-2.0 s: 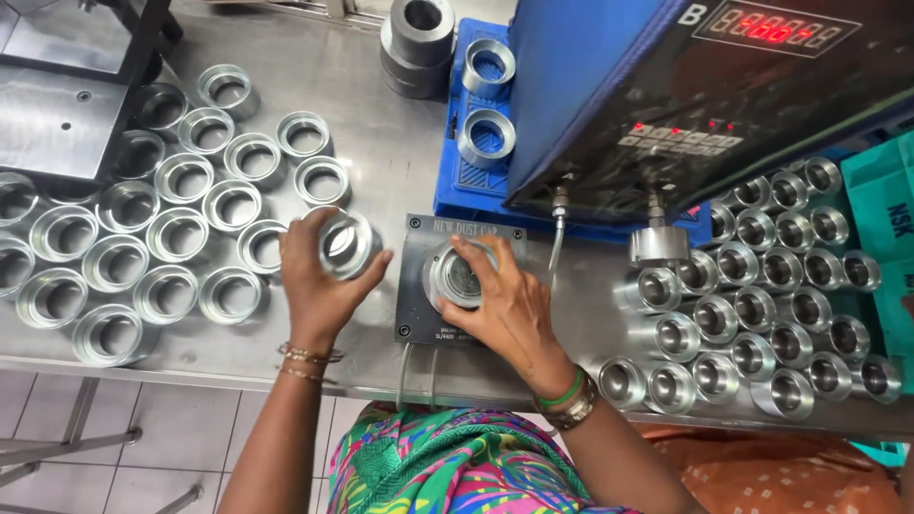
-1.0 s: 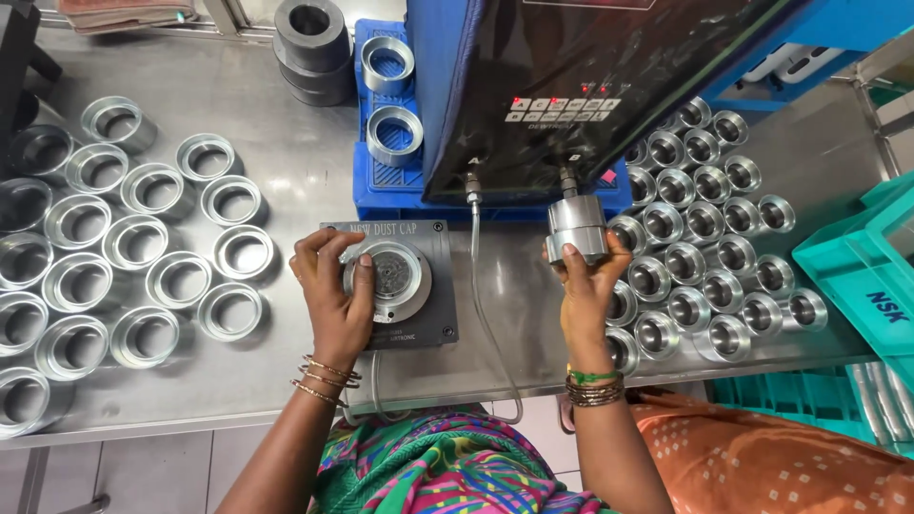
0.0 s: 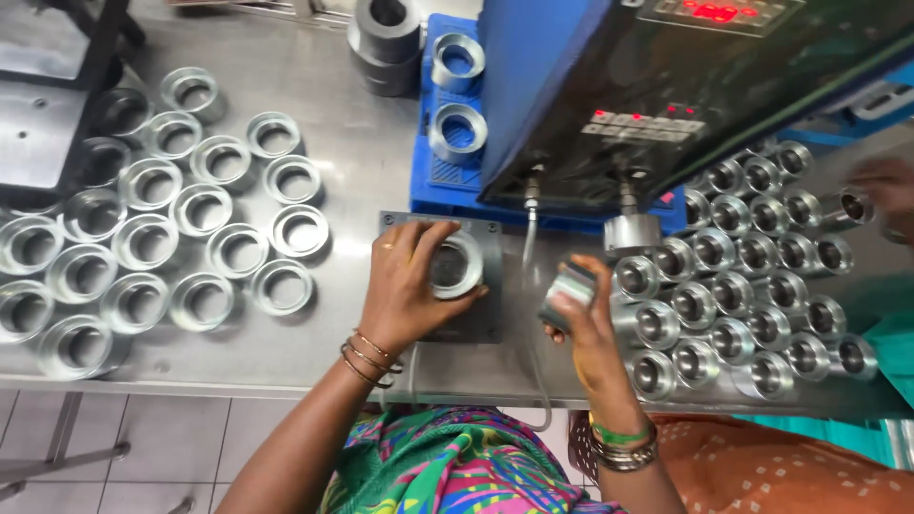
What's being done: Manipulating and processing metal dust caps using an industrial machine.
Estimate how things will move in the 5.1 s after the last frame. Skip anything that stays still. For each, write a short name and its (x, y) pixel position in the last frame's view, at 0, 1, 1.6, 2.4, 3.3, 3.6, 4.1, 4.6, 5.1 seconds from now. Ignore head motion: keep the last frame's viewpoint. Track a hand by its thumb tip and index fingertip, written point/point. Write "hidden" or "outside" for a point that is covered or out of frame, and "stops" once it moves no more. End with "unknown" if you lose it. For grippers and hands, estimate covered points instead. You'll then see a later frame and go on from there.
silver metal dust cap: (451, 266) hidden (351, 241) stops
silver metal dust cap: (571, 293) (446, 265) (446, 265) (446, 265) (446, 265) (453, 270) (372, 246) (345, 308) (351, 269)
silver metal dust cap: (636, 276) (549, 319) (627, 259) (625, 242) (619, 241) (627, 254) (461, 278) (443, 256) (441, 259)
left hand: (480, 290)/(454, 221) (407, 237)/(380, 203) (428, 250)/(408, 214) (488, 265)/(474, 234) (459, 270)/(434, 229) (461, 301)/(456, 240) (421, 272)/(377, 207) (371, 331)/(354, 274) (375, 284)/(366, 242)
right hand: (574, 294)/(587, 261) (530, 335)/(552, 293) (615, 257)/(660, 254) (608, 244)/(652, 237) (605, 244)/(648, 222) (665, 255)/(619, 241) (444, 304)/(463, 240) (499, 280)/(518, 236) (418, 269)/(423, 232)

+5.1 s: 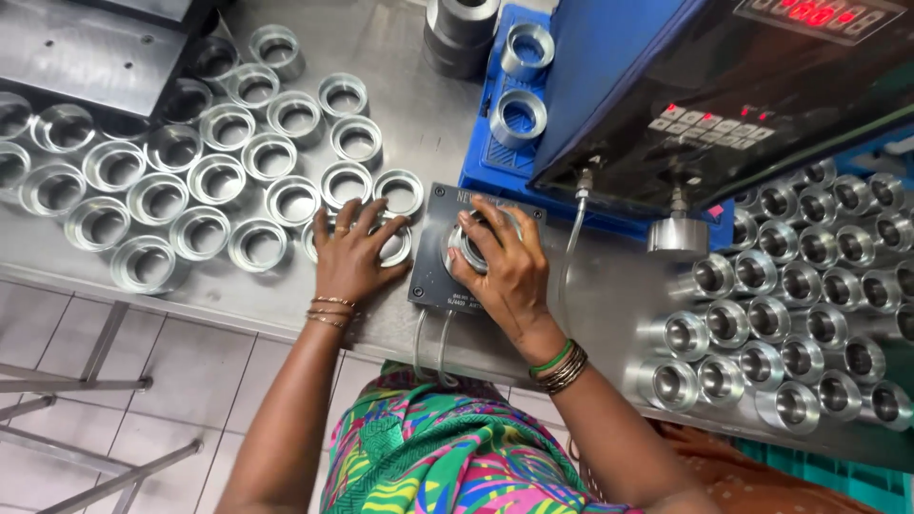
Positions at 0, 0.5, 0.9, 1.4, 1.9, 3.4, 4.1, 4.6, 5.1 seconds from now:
silver metal dust cap: (346, 186) (346, 186) (346, 186) (316, 159) (312, 146) stops
silver metal dust cap: (398, 193) (398, 193) (398, 193) (379, 125) (373, 116) stops
silver metal dust cap: (388, 243) (378, 235) (376, 228) (372, 169) (363, 161) stops
silver metal dust cap: (478, 243) (484, 251) (480, 254) (480, 254) (480, 254) (358, 227) (302, 244) stops
silver metal dust cap: (671, 384) (671, 384) (645, 372) (619, 360) (663, 268) (472, 258) (463, 255) (463, 255) (473, 264)
silver metal dust cap: (683, 336) (683, 336) (683, 336) (683, 336) (683, 336) (683, 336) (609, 343) (667, 263) (656, 288)
silver metal dust cap: (326, 240) (326, 240) (314, 250) (322, 211) (319, 196) stops
silver metal dust cap: (356, 138) (356, 138) (356, 138) (332, 113) (323, 100) stops
left hand: (407, 262)/(403, 220) (476, 222)/(471, 222) (408, 244)/(393, 206) (409, 188)/(395, 153) (453, 205)/(453, 188) (398, 249)/(358, 200) (465, 242)/(453, 209) (471, 247)/(462, 220) (498, 285)/(474, 228)
right hand: (455, 250)/(465, 214) (451, 262)/(478, 214) (618, 323)/(635, 324) (587, 364)/(630, 330) (647, 272)/(698, 273) (450, 278)/(475, 215) (580, 356)/(637, 329) (643, 271)/(695, 268) (686, 287)/(655, 266)

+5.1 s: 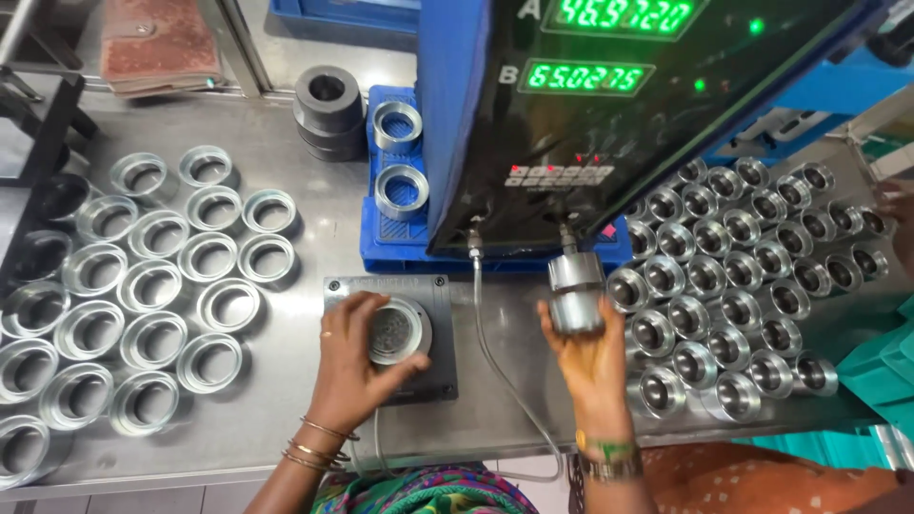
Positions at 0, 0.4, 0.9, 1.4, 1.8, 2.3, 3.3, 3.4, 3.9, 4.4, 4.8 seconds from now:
silver metal dust cap: (210, 363) (210, 363) (210, 363) (210, 363) (210, 363) (210, 363) (206, 359) (210, 357) (169, 352) (142, 359) (142, 359)
silver metal dust cap: (393, 331) (356, 305) (273, 333) (262, 334) (262, 334) (262, 334) (269, 330) (273, 328) (242, 344) (231, 348) (220, 351)
silver metal dust cap: (577, 307) (429, 331) (384, 324) (384, 324) (384, 324) (390, 335) hidden hidden hidden (162, 413) (162, 413)
silver metal dust cap: (626, 287) (626, 287) (626, 287) (532, 351) (577, 287) (576, 289) (390, 325) stops
silver metal dust cap: (653, 333) (653, 333) (653, 333) (653, 333) (653, 333) (653, 333) hidden hidden (619, 333) (580, 291) (581, 287)
left hand: (418, 348)/(383, 297) (400, 323)/(349, 267) (311, 347)/(273, 312) (373, 315)/(355, 289) (372, 316)/(357, 291) (400, 343)/(373, 305) (302, 384)/(292, 343) (299, 376)/(295, 337) (251, 380)/(239, 356) (258, 363)/(260, 337) (282, 348)/(284, 332)
right hand: (603, 299)/(575, 284) (417, 349)/(437, 287) (539, 299)/(552, 293) (511, 357)/(537, 323) (568, 297)/(608, 282) (607, 290)/(573, 273) (619, 324)/(644, 322) (609, 341)/(635, 337) (593, 332)/(634, 306) (555, 296)/(602, 283) (571, 282)/(607, 273)

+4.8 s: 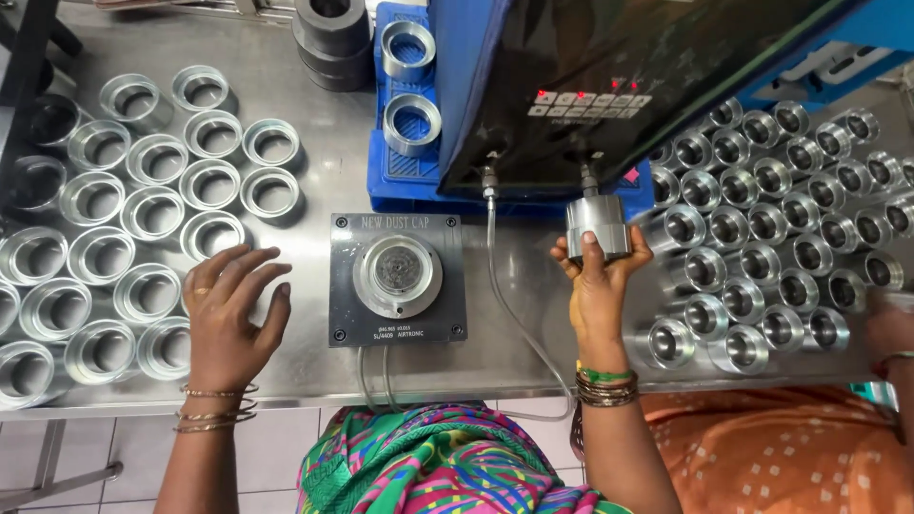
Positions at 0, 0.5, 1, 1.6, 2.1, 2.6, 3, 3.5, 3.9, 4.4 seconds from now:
silver metal dust cap: (398, 270) (398, 270) (398, 270) (395, 264) (277, 242) (274, 249) (266, 254) stops
silver metal dust cap: (598, 240) (592, 263) (595, 234) (582, 262) (389, 272) (389, 268) (389, 268) (389, 268) (389, 268) (378, 253)
silver metal dust cap: (668, 343) (668, 343) (668, 343) (668, 343) (668, 343) (646, 333) (574, 313) (595, 238) (590, 236) (488, 280)
left hand: (284, 290)/(286, 273) (309, 287)/(313, 268) (326, 282)/(331, 263) (425, 293)/(394, 224) (331, 251)/(272, 208) (292, 246)/(268, 218) (393, 252)/(373, 219) (389, 260)/(372, 234) (389, 267)/(377, 241) (422, 278)/(375, 213)
right hand: (587, 234)/(627, 226) (593, 259)/(619, 247) (605, 232)/(620, 220) (611, 250)/(595, 232) (378, 297)/(388, 225) (616, 310)/(638, 314) (554, 323)/(582, 292) (596, 240)/(623, 231) (570, 240)/(629, 209) (479, 290)/(503, 235)

